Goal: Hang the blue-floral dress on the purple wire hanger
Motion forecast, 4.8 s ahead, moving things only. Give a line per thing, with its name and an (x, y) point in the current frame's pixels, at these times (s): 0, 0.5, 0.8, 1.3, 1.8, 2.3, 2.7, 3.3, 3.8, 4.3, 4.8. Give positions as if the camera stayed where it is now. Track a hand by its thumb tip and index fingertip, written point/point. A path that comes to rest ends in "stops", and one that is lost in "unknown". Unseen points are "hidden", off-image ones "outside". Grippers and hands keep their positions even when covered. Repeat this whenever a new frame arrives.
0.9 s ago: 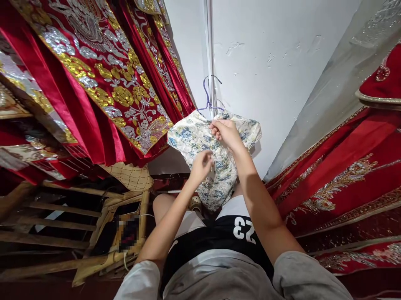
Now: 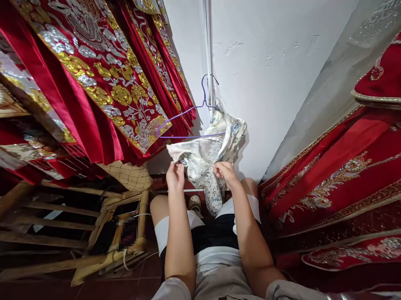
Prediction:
blue-floral dress: (210, 158) (223, 172) (223, 184) (218, 171) (212, 171) (208, 167) (205, 168) (208, 171) (220, 159) (215, 161) (216, 158)
purple wire hanger: (200, 115) (200, 115) (200, 115) (200, 115) (200, 115) (200, 115) (200, 115) (215, 116) (208, 110) (206, 108) (211, 102)
left hand: (174, 157)/(173, 163) (231, 176)/(230, 180) (224, 159)/(225, 146) (207, 168)/(199, 177) (188, 167)/(179, 166) (175, 149)/(170, 146) (168, 152)/(168, 152) (181, 123)/(182, 125) (173, 120)/(176, 123) (194, 108)/(195, 109) (203, 96)/(201, 103)
right hand: (214, 167)/(215, 173) (223, 161)/(218, 162) unknown

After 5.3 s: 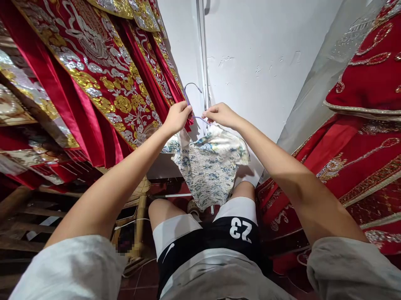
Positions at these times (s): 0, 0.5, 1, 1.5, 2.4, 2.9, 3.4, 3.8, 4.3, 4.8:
blue-floral dress: (210, 165) (195, 202) (212, 168) (214, 159) (212, 163) (214, 167) (212, 158) stops
purple wire hanger: (196, 121) (209, 125) (209, 118) (214, 108) (210, 110) (204, 119) stops
left hand: (192, 107)/(189, 114) (218, 111)/(215, 124) (212, 104)/(209, 109) (212, 103)/(214, 107) (205, 107)/(207, 106) (206, 121)/(208, 113) (206, 123)/(207, 115) (206, 183)/(206, 178) (209, 184)/(209, 184) (212, 181)/(213, 183)
right hand: (199, 114)/(202, 120) (214, 122)/(218, 129) (223, 112)/(229, 122) (228, 105)/(230, 114) (222, 105)/(225, 111) (220, 152)/(220, 157) unknown

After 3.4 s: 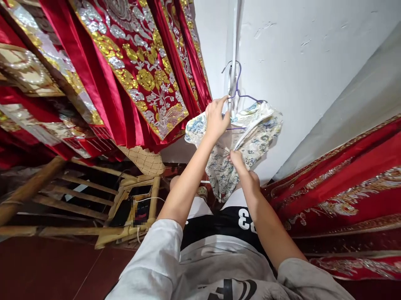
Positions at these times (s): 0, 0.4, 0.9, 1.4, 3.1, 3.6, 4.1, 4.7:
blue-floral dress: (231, 148) (226, 149) (228, 148) (228, 148) (220, 150) (229, 165) (231, 177) (212, 169)
left hand: (229, 109)/(230, 100) (219, 173)/(219, 168) (222, 174)/(223, 174) (226, 171)/(226, 174) (171, 114)/(181, 123) (205, 148)/(206, 151) (233, 150)/(233, 136) (191, 178)/(188, 176)

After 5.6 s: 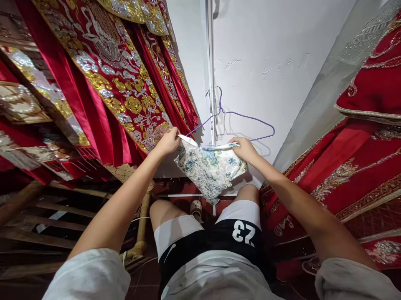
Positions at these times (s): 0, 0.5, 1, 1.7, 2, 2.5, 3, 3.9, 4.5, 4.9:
blue-floral dress: (211, 168) (212, 171) (217, 164) (219, 164) (228, 183) (206, 226) (210, 166) (213, 162) (212, 158) (216, 158)
purple wire hanger: (222, 122) (220, 123) (214, 116) (228, 108) (229, 135) (202, 154) (198, 114) (209, 118) stops
left hand: (180, 139)/(181, 138) (195, 129)/(199, 125) (193, 114)/(191, 120) (225, 104)/(225, 105) (225, 138)/(227, 139) (204, 140)/(202, 152) (198, 102)/(196, 108) (203, 154)/(196, 151) (207, 163)/(206, 162) (213, 183)/(214, 181)
right hand: (235, 149)/(227, 147) (237, 148)/(228, 139) (244, 121)/(240, 134) (235, 107)/(236, 111) (226, 137)/(218, 129) (200, 143)/(202, 145) (205, 112)/(205, 112) (219, 148)/(217, 152) (215, 165)/(213, 171) (211, 175)/(213, 182)

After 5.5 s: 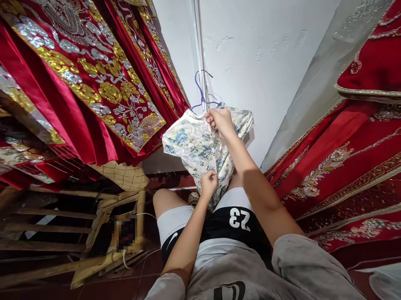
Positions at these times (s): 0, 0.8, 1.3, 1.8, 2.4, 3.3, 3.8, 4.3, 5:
blue-floral dress: (207, 150) (202, 149) (209, 158) (215, 178) (208, 168) (213, 154) (209, 159) (206, 164) (180, 201)
purple wire hanger: (204, 103) (204, 103) (204, 103) (204, 103) (204, 103) (199, 104) (201, 105) (191, 115) (193, 120)
right hand: (206, 112)/(205, 117) (207, 143)/(206, 150) (210, 171)/(212, 178) (207, 145)/(209, 152) (223, 129)/(217, 128) (238, 118)/(239, 122) (218, 107)/(222, 112) (196, 114)/(204, 121) (213, 119)/(204, 120)

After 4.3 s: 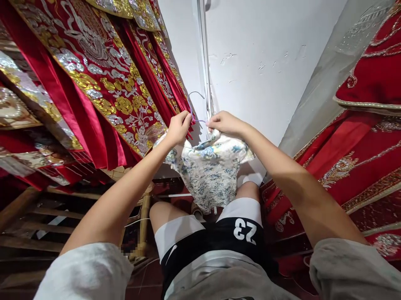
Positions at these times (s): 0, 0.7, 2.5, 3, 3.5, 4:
blue-floral dress: (211, 170) (185, 207) (208, 158) (211, 156) (211, 157) (214, 155)
purple wire hanger: (196, 123) (197, 128) (206, 119) stops
left hand: (193, 112)/(191, 121) (204, 105)/(213, 130) (197, 149)/(193, 140) (207, 181)/(205, 175) (206, 183)/(206, 178) (213, 181)/(214, 183)
right hand: (201, 123)/(208, 129) (217, 128)/(209, 128) (211, 157)/(209, 164) (210, 161)/(211, 167) (212, 163)/(211, 167) (210, 173)/(211, 181)

